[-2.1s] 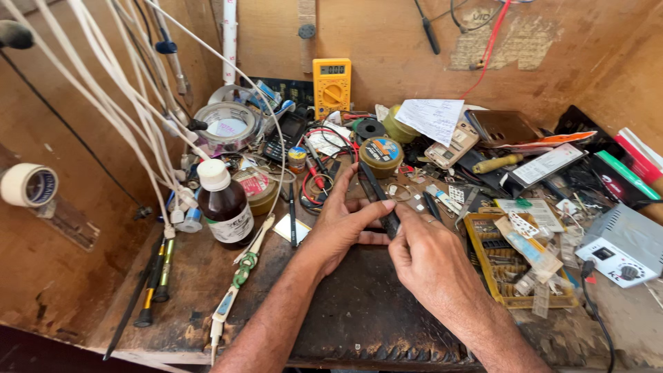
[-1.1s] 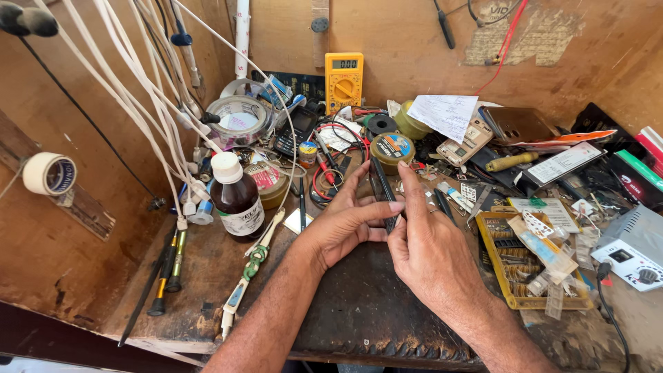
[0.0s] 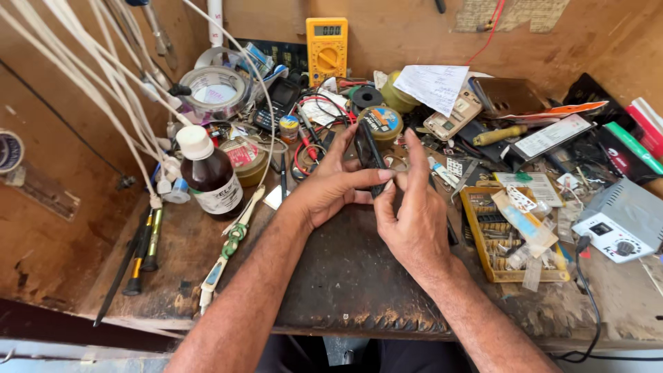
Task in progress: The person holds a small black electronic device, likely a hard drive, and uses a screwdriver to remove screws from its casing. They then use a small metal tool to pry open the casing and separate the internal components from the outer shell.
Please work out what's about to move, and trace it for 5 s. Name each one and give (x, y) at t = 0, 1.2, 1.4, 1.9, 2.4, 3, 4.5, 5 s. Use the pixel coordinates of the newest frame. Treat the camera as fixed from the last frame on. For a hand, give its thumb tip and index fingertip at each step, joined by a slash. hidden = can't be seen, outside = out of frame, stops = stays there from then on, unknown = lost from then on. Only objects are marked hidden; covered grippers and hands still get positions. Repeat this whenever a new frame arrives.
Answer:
small black mobile phone: (371, 159) (366, 158) (359, 162) (357, 162) (360, 164) (364, 166) (353, 170) (358, 164)
black phone back cover: (374, 157) (369, 157) (362, 160) (360, 161) (363, 163) (367, 164) (421, 158) (425, 164)
left hand: (380, 175)/(358, 127) (367, 182)/(351, 123) (355, 173)/(358, 129) (348, 157)/(357, 146) (353, 160)/(366, 148) (354, 169)/(363, 145) (332, 140)/(367, 138) (346, 164)/(365, 134)
right hand: (390, 185)/(418, 133) (384, 191)/(403, 142) (394, 178)/(400, 150) (375, 194)/(377, 179) (373, 195)/(381, 162) (391, 194)/(393, 155) (455, 171)/(461, 156) (458, 171)/(469, 157)

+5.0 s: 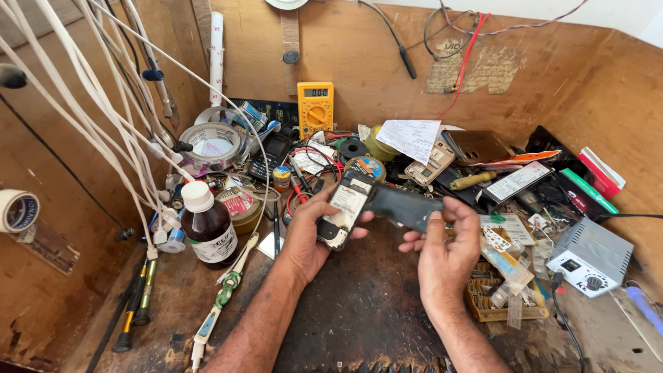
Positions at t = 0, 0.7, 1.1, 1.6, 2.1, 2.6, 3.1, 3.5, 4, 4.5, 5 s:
small black mobile phone: (346, 209) (352, 215) (352, 198) (374, 231) (348, 229) (340, 242) (343, 246) (343, 246) (343, 246) (343, 246) (349, 225)
black phone back cover: (407, 208) (426, 204) (423, 200) stops
green-gold precision screwdriver: (148, 287) (148, 287) (148, 287) (148, 287) (148, 287) (148, 287) hidden hidden hidden (409, 210) (415, 219)
left hand: (335, 209)/(351, 181) (345, 212)/(360, 186) (363, 218)/(352, 186) (377, 228)/(369, 198) (349, 209)/(333, 186) (322, 236)/(324, 216) (153, 307)/(138, 284) (136, 309)/(128, 283) (168, 356)/(193, 295) (356, 216)/(337, 185) (352, 254)/(341, 208)
right hand: (436, 214)/(445, 201) (450, 219)/(475, 201) (483, 227)/(499, 215) (392, 231)/(400, 215) (349, 261)/(367, 212) (350, 270)/(362, 232) (352, 267)/(363, 238) (355, 264)/(368, 238) (358, 265)/(366, 232) (391, 211)/(387, 210) (400, 217)/(405, 211)

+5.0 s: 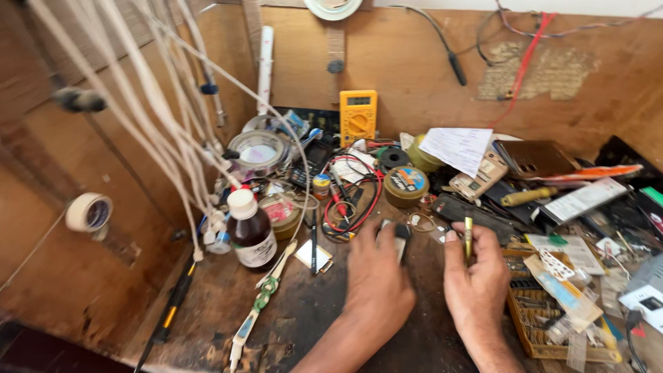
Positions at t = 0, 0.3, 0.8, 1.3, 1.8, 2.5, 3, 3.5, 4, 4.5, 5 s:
small black mobile phone: (397, 243) (404, 258) (397, 262) (399, 250) (397, 250) (397, 250) (394, 254) (391, 258) (394, 257) (394, 251) (397, 245)
green-gold precision screwdriver: (468, 238) (478, 230) (464, 249) (483, 235) (471, 195) (445, 192) (417, 199) (396, 200) (400, 196) (467, 197) (460, 196)
left hand: (398, 271)/(388, 224) (412, 271)/(389, 238) (411, 248)/(385, 232) (396, 231)/(400, 209) (398, 231)/(402, 210) (399, 236)/(404, 212) (399, 238)/(402, 217) (394, 237)/(400, 215) (398, 240)/(401, 221) (395, 235)/(397, 214) (400, 234)/(404, 206)
right hand: (452, 236)/(457, 230) (468, 231)/(465, 225) (475, 230)/(469, 240) (469, 234)/(480, 222) (452, 196)/(506, 157) (427, 195)/(471, 156) (401, 202)/(432, 163) (381, 210)/(399, 174) (386, 205)/(404, 162) (452, 198)/(492, 161) (447, 195)/(487, 161)

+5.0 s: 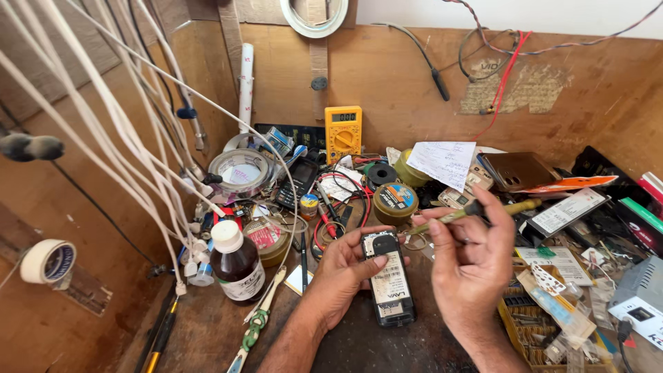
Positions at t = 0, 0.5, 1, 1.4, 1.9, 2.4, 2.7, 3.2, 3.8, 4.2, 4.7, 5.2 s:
green-gold precision screwdriver: (448, 219) (434, 222) (440, 226) (436, 228) (436, 218) (432, 226) (442, 231) (445, 233) (442, 231) (431, 231) (430, 224) (449, 225)
left hand: (388, 261)/(391, 229) (387, 261)/(392, 229) (388, 262)/(392, 233) (391, 264)/(394, 233) (389, 258)/(390, 236) (395, 247)/(392, 235) (398, 257)/(394, 242) stops
right hand: (437, 222)/(476, 188) (425, 227)/(460, 194) (430, 230)/(463, 199) (427, 231)/(460, 201) (427, 220)/(459, 190) (422, 229)/(448, 195) (435, 233)/(467, 202) (431, 235)/(472, 203) (428, 234)/(466, 204) (416, 234)/(451, 201) (415, 227)/(442, 192) (438, 227)/(484, 190)

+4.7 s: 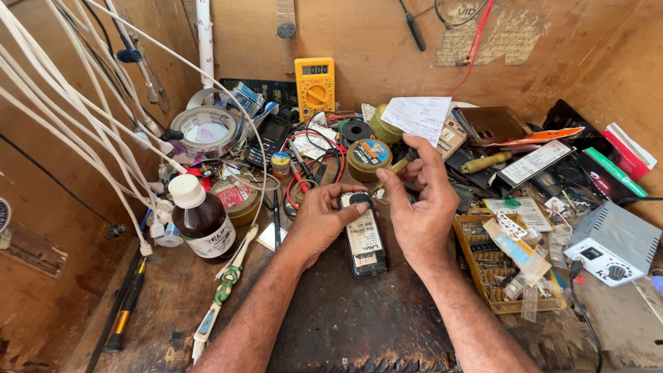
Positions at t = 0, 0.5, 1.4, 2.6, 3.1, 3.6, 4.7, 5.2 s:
small black mobile phone: (364, 233) (365, 233) (356, 189) (357, 241) stops
green-gold precision screwdriver: (398, 168) (415, 167) (412, 190) (418, 172) (407, 175) (391, 176) (402, 175) (405, 173)
left hand: (365, 209)/(367, 193) (367, 207)/(367, 190) (342, 182)/(342, 173) (363, 211)/(368, 194) stops
right hand: (383, 173)/(409, 134) (405, 169)/(449, 129) (391, 197)/(392, 196) (403, 177)/(409, 163) (395, 179)/(427, 142) (378, 183)/(401, 144) (392, 177)/(415, 140) (393, 182)/(423, 139)

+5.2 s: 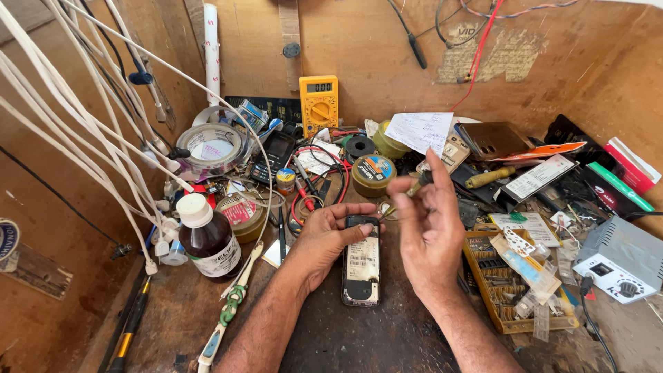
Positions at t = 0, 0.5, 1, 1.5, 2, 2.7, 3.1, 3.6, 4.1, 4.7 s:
small black mobile phone: (362, 260) (361, 260) (362, 258) (346, 237) (350, 246) (354, 203) (353, 207) stops
green-gold precision screwdriver: (412, 191) (410, 194) (416, 194) (398, 223) hidden hidden hidden (403, 253) (415, 252) (406, 251)
left hand: (371, 230)/(375, 209) (371, 230)/(374, 210) (368, 226)/(374, 207) (336, 194)/(361, 207) (361, 210)/(370, 229) (352, 196)/(354, 179) (355, 201)/(329, 180) (356, 204)/(329, 179) (360, 208)/(328, 175) (363, 211)/(330, 172)
right hand: (401, 200)/(430, 157) (400, 197)/(423, 161) (420, 196)/(446, 159) (388, 231)/(395, 195) (380, 235)/(373, 205) (387, 228)/(381, 210) (385, 237)/(377, 216) (380, 239)/(375, 217) (385, 243)/(381, 226) (383, 242)/(381, 225)

